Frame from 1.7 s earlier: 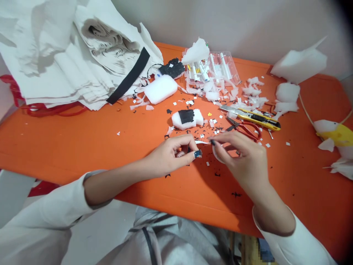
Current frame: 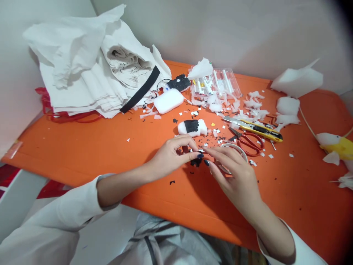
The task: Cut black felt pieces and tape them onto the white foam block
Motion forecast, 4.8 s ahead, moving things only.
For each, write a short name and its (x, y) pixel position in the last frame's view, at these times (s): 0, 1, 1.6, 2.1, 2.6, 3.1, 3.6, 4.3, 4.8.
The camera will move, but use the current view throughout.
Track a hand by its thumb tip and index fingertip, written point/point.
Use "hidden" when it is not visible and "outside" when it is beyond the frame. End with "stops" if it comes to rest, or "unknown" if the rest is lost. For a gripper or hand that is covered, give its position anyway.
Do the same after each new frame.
white foam block with black felt patch: (192, 127) (194, 127) (206, 140) (207, 142) (207, 142) (207, 143) (206, 143) (205, 137) (192, 127)
left hand: (200, 153)/(196, 157) (194, 142)/(194, 133) (199, 151)/(203, 130) (198, 151)/(202, 132) (198, 151)/(203, 133) (198, 151)/(202, 133) (199, 151)/(202, 134) (196, 147)/(198, 127) (179, 125)/(182, 127)
right hand: (211, 162)/(202, 152) (226, 153)/(224, 156) (222, 146)/(221, 151) (221, 147)/(221, 151) (221, 148)/(220, 151) (220, 148)/(219, 152) (221, 148)/(223, 154) (235, 141)/(234, 127) (257, 140)/(254, 137)

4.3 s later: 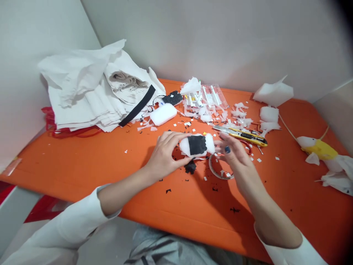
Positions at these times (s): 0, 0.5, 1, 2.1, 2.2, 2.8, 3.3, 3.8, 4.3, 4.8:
white foam block with black felt patch: (197, 145) (186, 137) stops
left hand: (190, 155)/(190, 137) (174, 135)/(176, 137) (183, 155)/(181, 159) (189, 159)/(190, 161) (190, 161)/(190, 163) (178, 145)/(178, 149) (180, 150)/(182, 151) (181, 151)/(183, 152) (181, 160)/(186, 160) (182, 158)/(191, 155)
right hand: (221, 148)/(222, 135) (246, 146)/(243, 143) (241, 150)/(240, 147) (194, 160)/(194, 161) (193, 162)/(195, 161) (196, 160)/(197, 165) (200, 156)/(201, 162) (198, 153)/(198, 159) (208, 150)/(208, 156) (210, 150)/(211, 156)

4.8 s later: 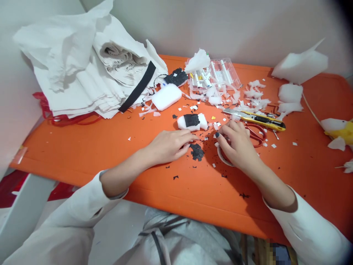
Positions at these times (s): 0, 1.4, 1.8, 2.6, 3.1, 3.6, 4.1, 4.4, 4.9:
left hand: (188, 144)/(197, 141) (189, 143)/(192, 143) (196, 146)/(199, 148) (199, 152)/(196, 157) (200, 155)/(195, 159) (199, 156)/(195, 160) (200, 154)/(196, 160) (199, 148)/(193, 156) (197, 153)/(196, 157)
right hand: (219, 135)/(220, 141) (204, 148)/(205, 152) (213, 145)/(211, 149) (208, 152)/(209, 156) (205, 153)/(207, 159) (205, 154)/(206, 159) (205, 155)/(207, 160) (205, 153)/(206, 157) (207, 150)/(206, 158)

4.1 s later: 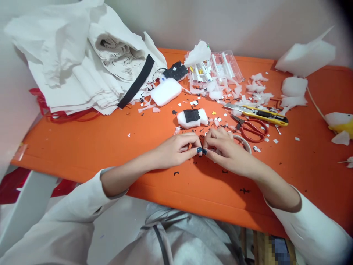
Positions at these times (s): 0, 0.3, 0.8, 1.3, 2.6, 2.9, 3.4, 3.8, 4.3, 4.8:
red-handled scissors: (250, 128) (250, 128) (250, 128) (250, 128) (245, 126) (259, 121) (224, 164) (221, 165) (222, 163) (221, 162)
left hand: (200, 150)/(196, 155) (199, 144)/(193, 152) (197, 149)/(196, 153) (197, 148)/(196, 147) (198, 143)/(195, 148) (201, 142)/(196, 147) (205, 139)/(198, 147) (204, 142)/(201, 149) (205, 141)/(196, 148) (205, 142)/(197, 149)
right hand: (205, 150)/(207, 155) (205, 149)/(206, 153) (207, 146)/(207, 154) (206, 146)/(205, 152) (252, 133)/(253, 127) (262, 130)/(264, 127) (219, 161)/(221, 182) (215, 160)/(223, 184) (214, 159)/(221, 180) (214, 158)/(222, 179)

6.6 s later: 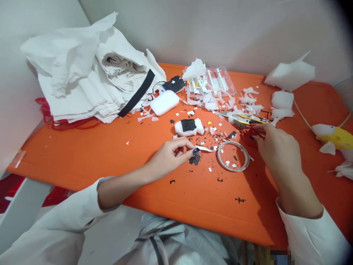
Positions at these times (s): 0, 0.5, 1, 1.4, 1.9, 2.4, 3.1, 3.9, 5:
left hand: (195, 152)/(194, 154) (193, 161)/(201, 158) (201, 162)/(199, 168) (198, 157)/(194, 162) (197, 160)/(194, 165) (198, 160)/(194, 165) (198, 162)/(196, 165) (199, 148)/(194, 152) (199, 160)/(197, 163)
right hand: (254, 134)/(253, 128) (205, 157)/(205, 163) (210, 159)/(208, 165) (207, 161)/(200, 159) (204, 160)/(201, 162) (205, 160)/(201, 161) (251, 131)/(241, 119) (205, 164)/(192, 151) (206, 158)/(204, 159)

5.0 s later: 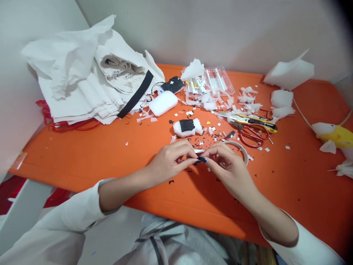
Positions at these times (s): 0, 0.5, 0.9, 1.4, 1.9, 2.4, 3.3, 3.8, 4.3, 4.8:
white foam block with black felt patch: (188, 127) (188, 127) (189, 127) (201, 144) (203, 148) stops
tiny black felt piece: hidden (203, 160) (210, 151) (218, 141) (217, 141) (216, 142) (216, 144) (216, 144) hidden hidden
left hand: (197, 160)/(195, 163) (195, 157)/(196, 146) (186, 137)/(183, 123) (193, 152)/(194, 134) (198, 160)/(197, 144) (197, 159)/(197, 145) (197, 160)/(199, 147) (198, 161)/(200, 148) (197, 161)/(196, 146) (196, 159)/(196, 143)

